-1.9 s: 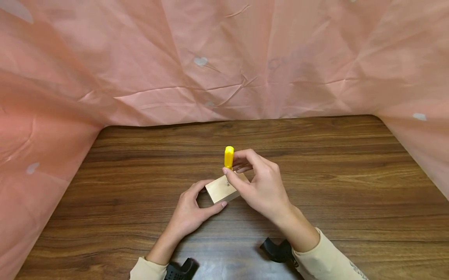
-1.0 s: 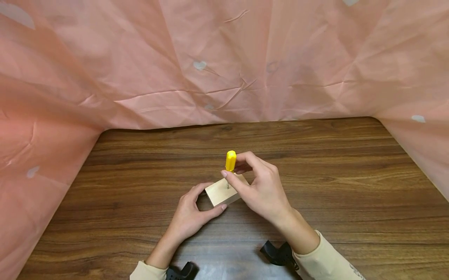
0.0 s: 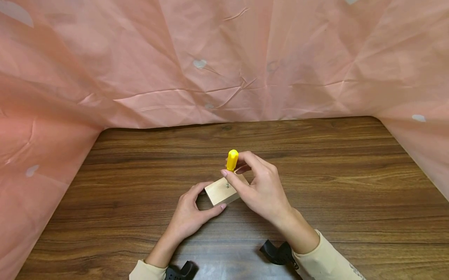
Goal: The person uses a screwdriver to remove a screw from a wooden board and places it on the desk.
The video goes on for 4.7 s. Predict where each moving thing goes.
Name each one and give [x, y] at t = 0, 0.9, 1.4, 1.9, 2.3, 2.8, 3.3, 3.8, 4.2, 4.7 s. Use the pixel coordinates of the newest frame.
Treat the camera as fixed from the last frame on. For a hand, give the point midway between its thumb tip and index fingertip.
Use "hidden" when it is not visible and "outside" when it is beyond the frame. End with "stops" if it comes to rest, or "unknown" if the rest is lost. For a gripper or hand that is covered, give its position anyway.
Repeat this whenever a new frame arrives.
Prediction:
right hand: [230, 170] [232, 167] [230, 168] [235, 167] [236, 166] [238, 163] [234, 163] [237, 163] [235, 162] [233, 162]

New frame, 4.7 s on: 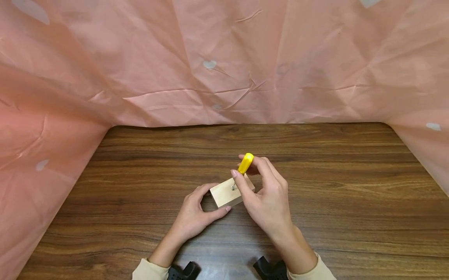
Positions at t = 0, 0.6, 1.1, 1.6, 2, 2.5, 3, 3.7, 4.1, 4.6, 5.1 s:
right hand: [241, 165] [241, 166] [240, 164] [244, 166] [244, 164] [241, 165] [244, 165] [240, 166] [239, 165] [236, 174] [238, 173]

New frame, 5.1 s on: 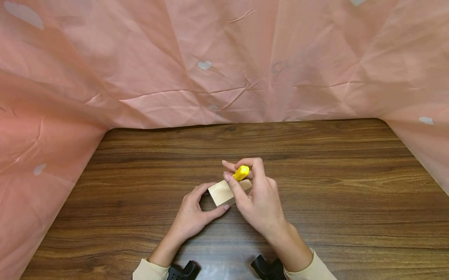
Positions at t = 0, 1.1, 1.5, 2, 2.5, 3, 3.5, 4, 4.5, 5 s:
yellow-handled screwdriver: [238, 176] [233, 171] [234, 169] [239, 168] stops
right hand: [235, 172] [233, 173] [233, 170] [235, 167] [237, 169] [240, 163] stops

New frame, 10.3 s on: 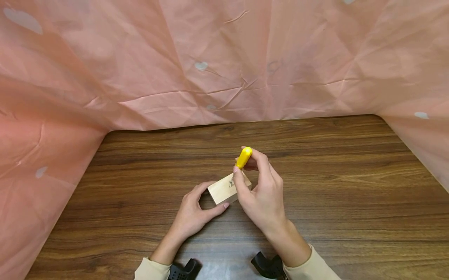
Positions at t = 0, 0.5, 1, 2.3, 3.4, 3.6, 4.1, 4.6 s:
yellow-handled screwdriver: [241, 162] [239, 163] [236, 166] [235, 164] [240, 165] [239, 167] [256, 159] [303, 185]
right hand: [242, 159] [242, 159] [239, 164] [236, 159] [241, 161] [236, 160] [257, 149] [305, 180]

